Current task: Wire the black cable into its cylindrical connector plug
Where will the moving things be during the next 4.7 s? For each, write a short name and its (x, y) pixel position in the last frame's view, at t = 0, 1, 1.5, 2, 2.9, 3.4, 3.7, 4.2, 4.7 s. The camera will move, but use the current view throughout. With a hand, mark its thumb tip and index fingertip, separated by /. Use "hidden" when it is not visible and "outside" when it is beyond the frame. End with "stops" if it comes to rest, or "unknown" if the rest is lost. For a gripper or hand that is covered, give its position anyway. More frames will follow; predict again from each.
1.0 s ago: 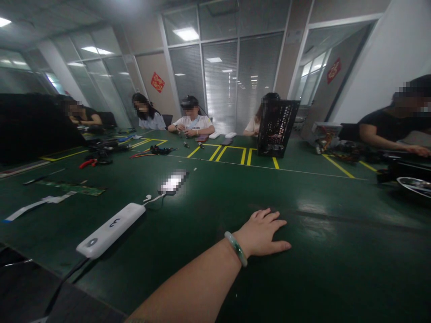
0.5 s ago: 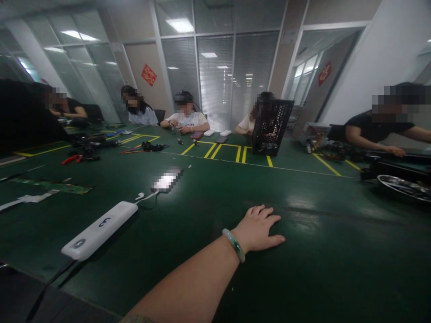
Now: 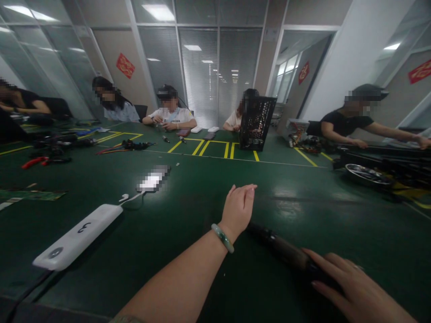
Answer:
black cylindrical connector body: (291, 255) (251, 242) (249, 247) (247, 226) (227, 212) stops
black cable: hidden hidden hidden (399, 322) (296, 275) (306, 271) (313, 276) (317, 279) (312, 277)
left hand: (251, 190)/(258, 187) (276, 225)/(261, 231) (273, 222)/(260, 229) (265, 206)/(254, 214) (267, 217)/(267, 210) (269, 220)/(266, 213) (268, 219)/(266, 217) (267, 223)/(267, 220) (268, 224)/(268, 220)

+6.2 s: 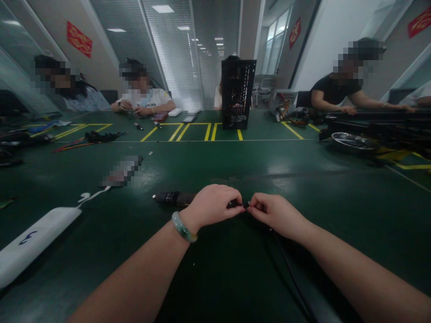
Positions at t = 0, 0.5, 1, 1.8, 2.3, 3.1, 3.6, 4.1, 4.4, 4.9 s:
black cable: (284, 254) (283, 254) (284, 252) (281, 253) (279, 252) (278, 252) stops
right hand: (251, 209)/(253, 212) (251, 209)/(252, 211) (253, 204)/(250, 203) (251, 204)/(250, 205) (250, 207)/(252, 209) stops

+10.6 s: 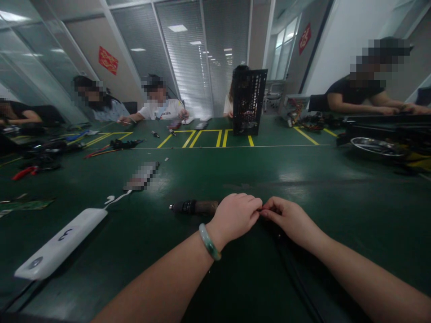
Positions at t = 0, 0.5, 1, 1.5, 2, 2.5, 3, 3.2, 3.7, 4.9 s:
black cylindrical connector body: (215, 208) (206, 206) (213, 204) (213, 205) (211, 206) (206, 206) stops
black cable: (291, 260) (291, 264) (285, 259) (288, 257) (287, 261) (284, 262) (284, 259) (282, 257) (281, 251) (280, 251)
left hand: (260, 213)/(257, 213) (248, 206)/(247, 204) (256, 210)/(255, 209) (256, 212)/(257, 210) (253, 211)/(253, 209) (250, 210)/(249, 205) stops
right hand: (263, 211)/(264, 214) (263, 219)/(262, 218) (261, 210)/(262, 214) (261, 212)/(261, 214) (259, 210)/(257, 213) (253, 208)/(253, 210) stops

